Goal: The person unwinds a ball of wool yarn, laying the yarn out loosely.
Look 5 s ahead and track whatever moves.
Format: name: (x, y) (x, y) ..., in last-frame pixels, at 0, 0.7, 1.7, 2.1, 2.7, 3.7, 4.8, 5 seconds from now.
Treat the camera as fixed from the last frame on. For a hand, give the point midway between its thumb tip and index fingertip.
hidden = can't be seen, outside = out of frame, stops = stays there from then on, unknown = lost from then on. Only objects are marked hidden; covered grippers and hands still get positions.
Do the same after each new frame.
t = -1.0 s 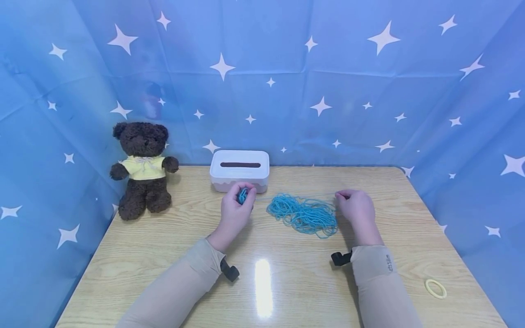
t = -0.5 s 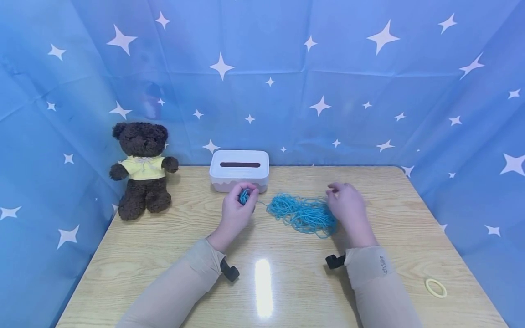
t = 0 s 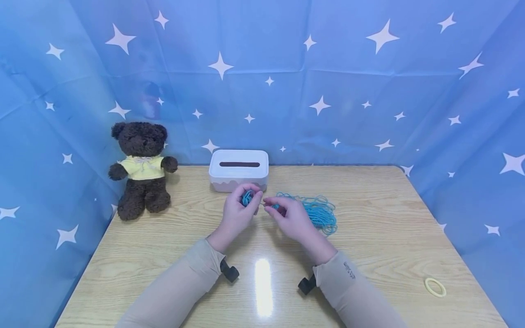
right hand: (271, 204) (283, 200) (339, 193) (334, 191) (269, 204) (325, 183) (291, 192) (272, 203)

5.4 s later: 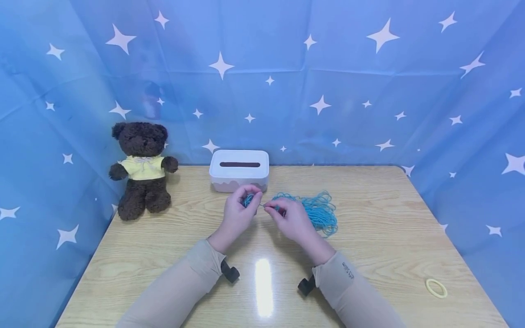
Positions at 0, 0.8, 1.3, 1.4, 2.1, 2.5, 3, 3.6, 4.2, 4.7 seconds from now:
right hand: (272, 207) (329, 183) (341, 192) (342, 194) (276, 198) (272, 206) (309, 184) (341, 188) (336, 182) (269, 206)

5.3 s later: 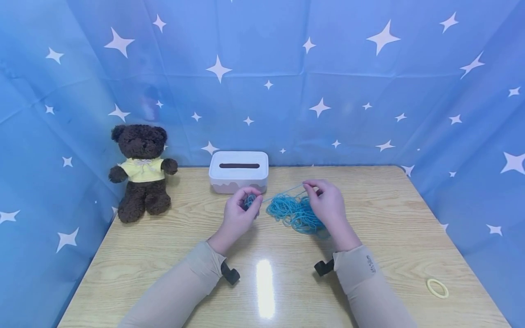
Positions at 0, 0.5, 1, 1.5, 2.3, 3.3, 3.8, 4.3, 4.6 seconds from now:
turquoise wool yarn: (299, 213) (301, 213) (300, 213) (308, 211) (299, 213) (299, 213) (309, 208) (313, 207) (291, 210)
left hand: (267, 197) (265, 195) (264, 194) (266, 195) (269, 199) (266, 196) (273, 199) (279, 207) (275, 210)
right hand: (310, 185) (342, 183) (342, 192) (272, 208) (319, 179) (329, 188) (276, 207) (278, 207) (290, 198)

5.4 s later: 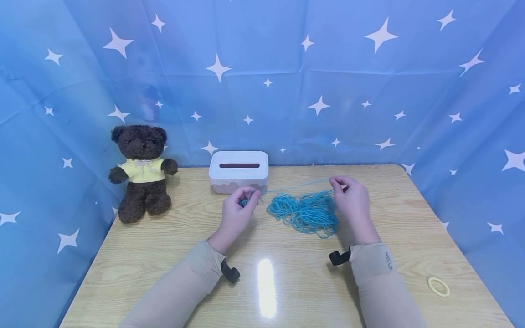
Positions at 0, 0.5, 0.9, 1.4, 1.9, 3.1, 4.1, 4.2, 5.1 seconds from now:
turquoise wool yarn: (301, 212) (301, 213) (312, 208) (294, 211) (300, 212) stops
right hand: (338, 179) (341, 190) (278, 196) (292, 192) (325, 177) (310, 186) (322, 180) (328, 179) (329, 187)

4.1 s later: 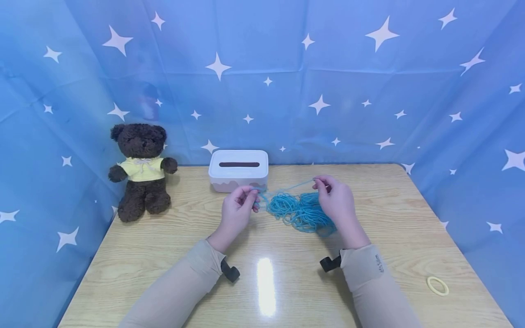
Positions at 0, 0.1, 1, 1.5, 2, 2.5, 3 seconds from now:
left hand: (263, 192) (264, 193) (257, 191) (252, 188) stops
right hand: (322, 180) (328, 178) (329, 186) (290, 203) (323, 184) (343, 191) (285, 198)

